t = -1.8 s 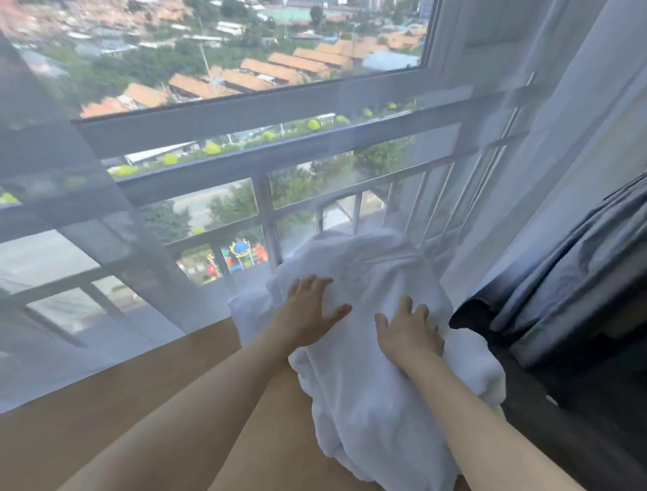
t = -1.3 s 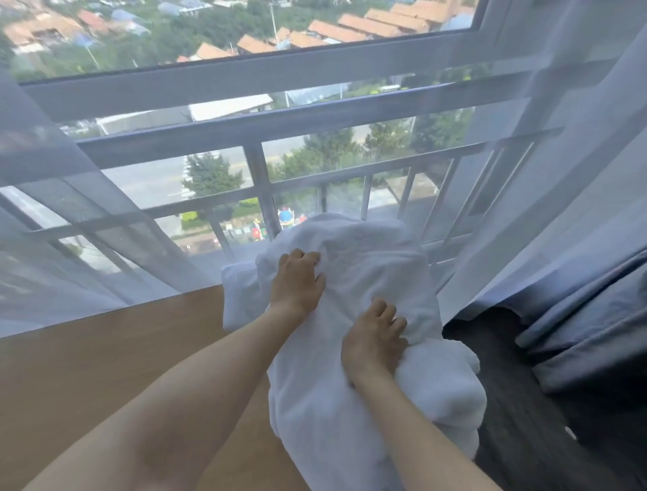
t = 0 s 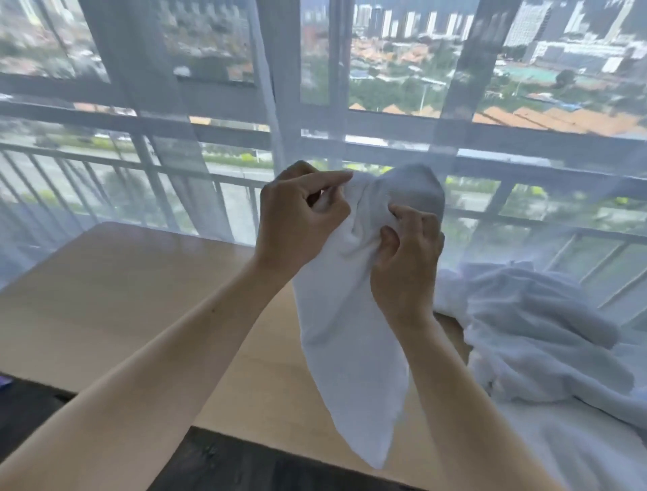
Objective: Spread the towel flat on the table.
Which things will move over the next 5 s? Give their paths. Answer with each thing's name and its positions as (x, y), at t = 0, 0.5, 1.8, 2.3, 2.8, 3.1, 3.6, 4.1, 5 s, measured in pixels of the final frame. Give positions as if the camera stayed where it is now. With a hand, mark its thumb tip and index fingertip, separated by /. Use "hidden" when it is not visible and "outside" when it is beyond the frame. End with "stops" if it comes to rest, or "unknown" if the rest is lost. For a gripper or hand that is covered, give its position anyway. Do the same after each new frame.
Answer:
white towel: (356, 289) (201, 264) (186, 304) (185, 303) (170, 296) (163, 274) (170, 293) (159, 301) (150, 309)
left hand: (335, 192)/(349, 172) (173, 213)/(181, 205) (148, 249)/(151, 272) (147, 247)/(157, 263) (135, 234)/(140, 259) (126, 238)/(142, 242) (92, 275)/(104, 279) (69, 291)/(77, 299) (98, 270)/(100, 263)
right hand: (393, 233)/(388, 210) (232, 241)/(220, 224) (145, 299)/(176, 286) (126, 328)/(150, 303) (125, 308)/(150, 292) (137, 281)/(156, 271) (131, 299)/(154, 280) (113, 311)/(139, 291) (168, 264)/(180, 261)

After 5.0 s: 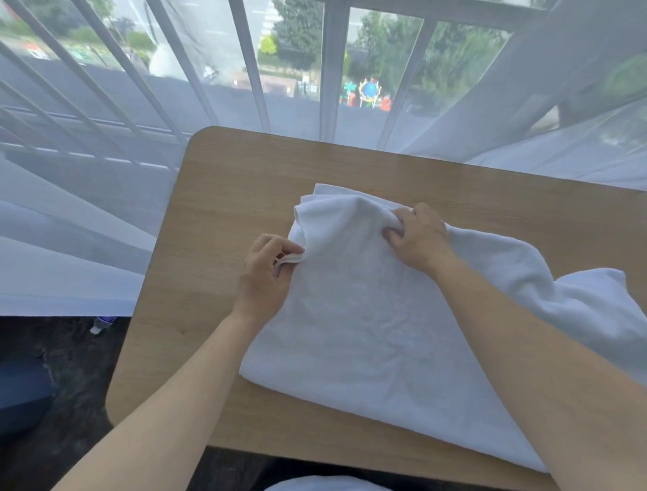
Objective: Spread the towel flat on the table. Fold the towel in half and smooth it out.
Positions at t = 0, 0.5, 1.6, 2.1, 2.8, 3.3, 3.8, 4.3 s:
white towel: (430, 334) (420, 322) (438, 310) (441, 319) (455, 315) (517, 358) outside (625, 349)
left hand: (290, 261)/(299, 254) (295, 239)/(295, 241) (342, 205)/(339, 201) (320, 225)/(300, 191) (519, 310)/(515, 291) outside/(570, 275) outside outside
right hand: (387, 227)/(393, 214) (384, 218)/(395, 214) (355, 298)/(371, 261) (370, 298)/(378, 266) (558, 349)/(574, 330) (646, 391)/outside outside outside

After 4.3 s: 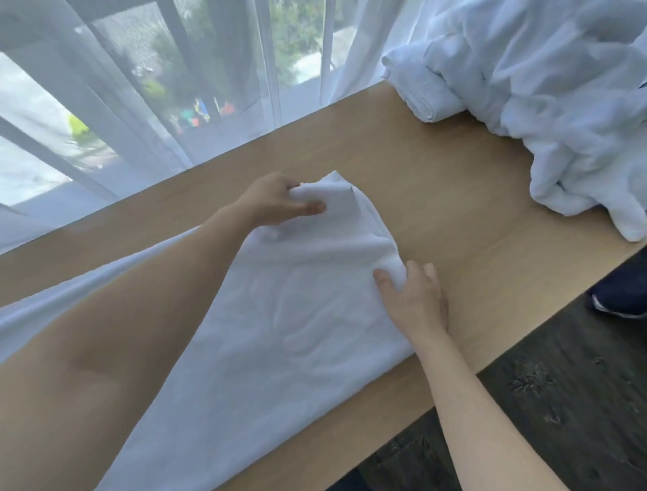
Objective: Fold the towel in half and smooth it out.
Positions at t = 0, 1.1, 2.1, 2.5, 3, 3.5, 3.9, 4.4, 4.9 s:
white towel: (227, 349) (276, 319) (280, 315) (226, 322) (211, 334) (201, 337) stops
left hand: (325, 203)/(296, 206) (336, 159)/(335, 162) (345, 169)/(340, 159) (321, 296)/(294, 261) (306, 280)/(287, 247) (286, 255)/(262, 222) (288, 256)/(264, 223) (289, 259)/(265, 227) (287, 342)/(270, 300)
right hand: (378, 268)/(399, 282) (413, 264)/(433, 288) (442, 263)/(441, 274) (439, 248)/(436, 232) (366, 211)/(381, 180) (329, 209)/(335, 179) (353, 226)/(368, 193) (334, 314)/(337, 272) (296, 339)/(301, 296)

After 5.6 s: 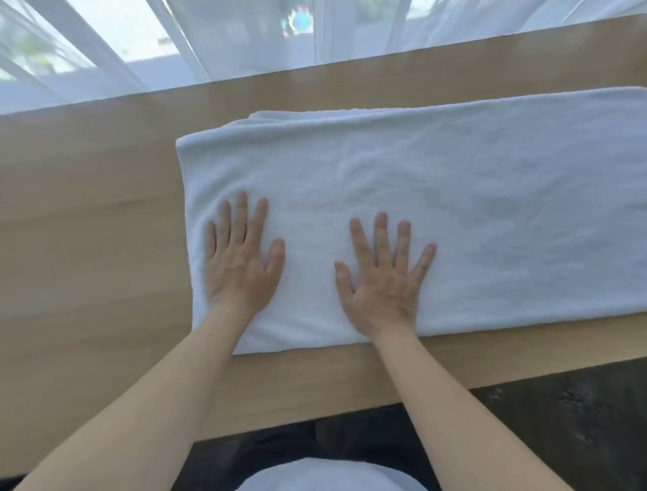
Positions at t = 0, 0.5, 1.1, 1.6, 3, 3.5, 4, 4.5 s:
white towel: (440, 218) (440, 218) (427, 217) (435, 220) (422, 221) stops
left hand: (275, 241)/(258, 201) (272, 160)/(262, 121) (266, 159)/(252, 129) (216, 139)/(197, 127) (275, 158)/(268, 122) (315, 262)/(314, 219) (336, 259)/(355, 223) (277, 245)/(268, 204)

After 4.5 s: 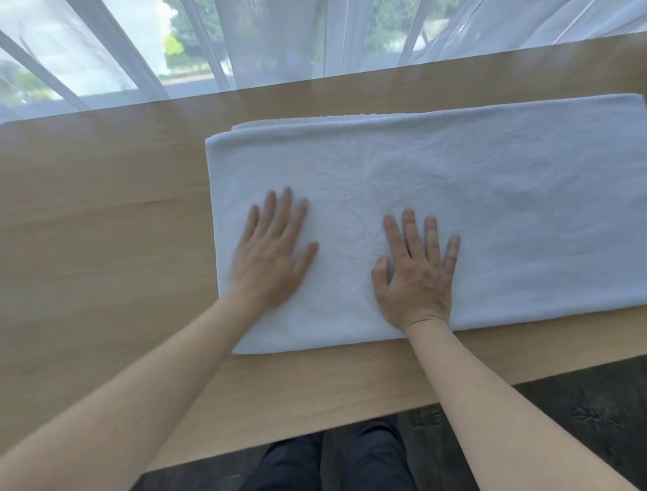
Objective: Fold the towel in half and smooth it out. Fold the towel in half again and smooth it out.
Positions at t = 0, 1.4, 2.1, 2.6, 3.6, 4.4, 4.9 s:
white towel: (450, 218) (450, 218) (450, 218) (450, 218) (490, 216) (416, 213) (348, 235)
left hand: (307, 240)/(296, 200) (465, 237)/(442, 196) (601, 159)/(584, 122) outside (630, 76)/(578, 62) (366, 25)/(365, 36) (231, 111)/(243, 119)
right hand: (384, 258)/(394, 217) (484, 237)/(485, 201) outside outside outside (363, 320)/(401, 292) (219, 291)/(238, 278)

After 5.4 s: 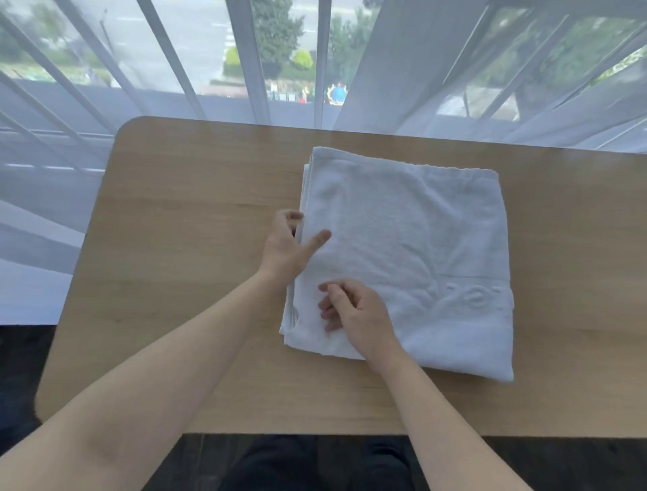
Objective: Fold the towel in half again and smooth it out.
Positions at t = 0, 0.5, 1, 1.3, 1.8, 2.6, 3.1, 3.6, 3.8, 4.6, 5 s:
left hand: (329, 231)/(302, 218) (308, 258)/(301, 275) (303, 286)/(306, 247) (411, 318)/(410, 281) (418, 191)/(419, 164) (431, 231)/(436, 202) (384, 235)/(379, 201) (416, 316)/(415, 279) (371, 299)/(361, 258) (358, 173)/(346, 149) (390, 262)/(378, 226)
right hand: (333, 287)/(321, 290) (326, 316)/(337, 294) (391, 292)/(396, 267) (434, 288)/(450, 257) (436, 287)/(452, 256) stops

